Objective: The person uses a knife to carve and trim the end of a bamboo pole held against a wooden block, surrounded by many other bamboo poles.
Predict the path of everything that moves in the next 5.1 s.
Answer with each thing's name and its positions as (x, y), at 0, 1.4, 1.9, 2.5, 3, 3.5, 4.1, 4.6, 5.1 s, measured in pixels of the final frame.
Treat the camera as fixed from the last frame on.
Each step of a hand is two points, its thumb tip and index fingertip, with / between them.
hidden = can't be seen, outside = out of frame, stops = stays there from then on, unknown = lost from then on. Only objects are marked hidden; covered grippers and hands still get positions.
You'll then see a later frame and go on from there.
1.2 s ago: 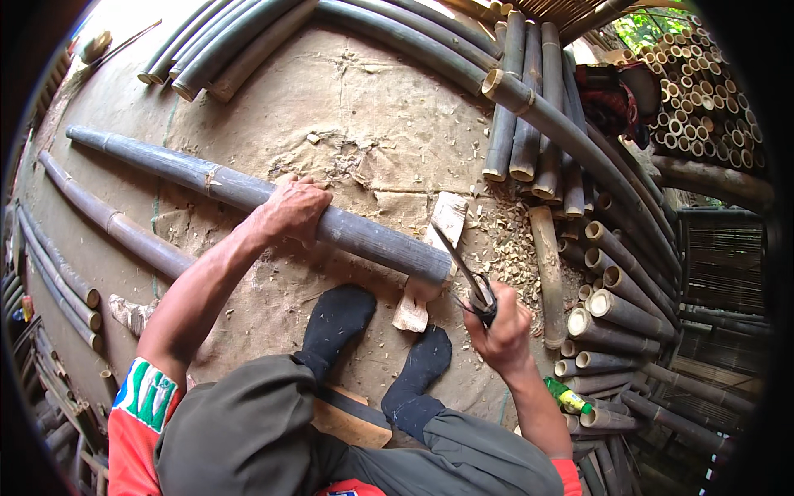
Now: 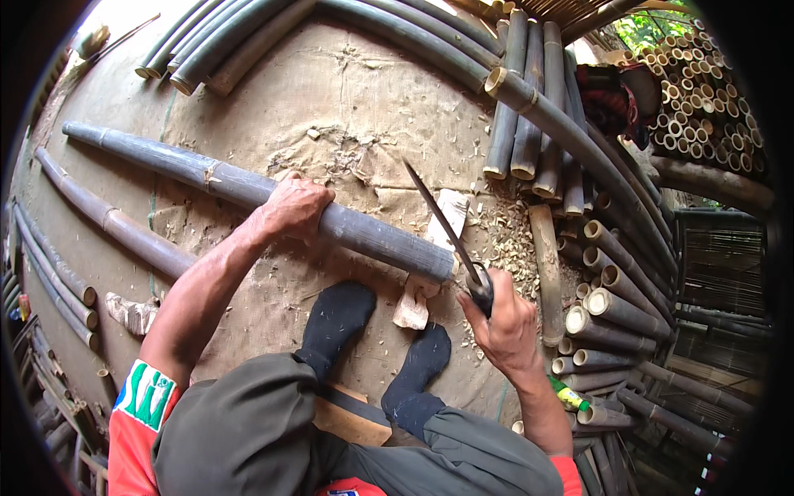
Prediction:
long knife with black handle: (455, 244) (458, 250) (451, 245) (452, 243) (457, 251) (454, 245) (473, 239) (455, 230) (472, 238)
left hand: (308, 235)/(318, 211) (325, 218)/(325, 202) (324, 212)/(325, 201) (325, 216)/(326, 201) (327, 220)/(329, 199) (313, 239)/(320, 210) (323, 228)/(325, 204) (321, 219)/(325, 200) (320, 216)/(327, 194)
right hand: (461, 296)/(485, 278) (472, 291)/(488, 282) (473, 282)/(488, 272) (461, 292)/(484, 278) (467, 289)/(484, 278) (473, 292)/(490, 282) (486, 285)/(502, 277) (473, 283)/(491, 273) (475, 293)/(495, 284)

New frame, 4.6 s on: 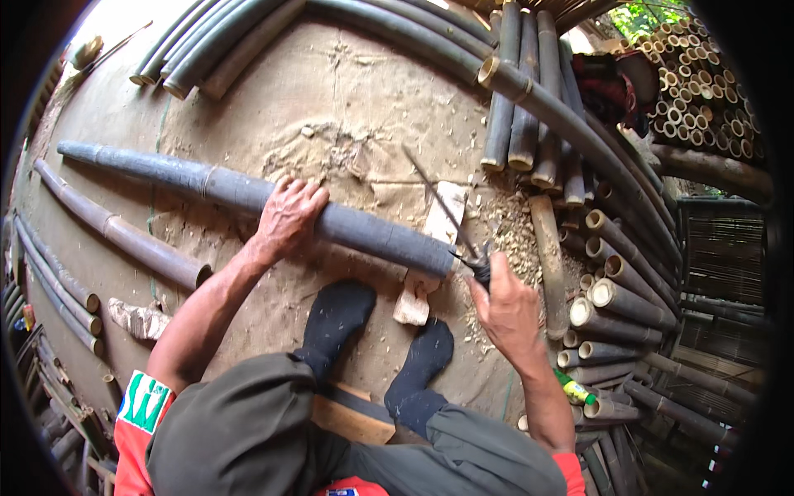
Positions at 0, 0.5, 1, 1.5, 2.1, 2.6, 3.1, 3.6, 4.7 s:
thick blue-gray bamboo pole: (247, 193) (248, 193) (249, 191) (251, 190) (247, 197) (250, 200) (247, 203) (249, 204) (297, 210)
long knife with black handle: (455, 224) (472, 232) (470, 247) (471, 249) (471, 233) (475, 234) (476, 244) (459, 240) (506, 254)
left hand: (320, 217)/(324, 198) (319, 214)/(326, 191) (310, 240)/(326, 195) (312, 232)/(319, 207) (314, 218)/(319, 200) (312, 217)/(321, 195) (307, 225)/(318, 201) (312, 220)/(316, 207) (357, 238)/(365, 218)
right hand: (474, 278)/(492, 267) (477, 288)/(497, 279) (477, 291)/(493, 282) (488, 292)/(500, 283) (484, 292)/(499, 279) (481, 286)/(497, 270) (476, 289)/(497, 279) (481, 290)/(498, 281) (474, 303)/(493, 291)

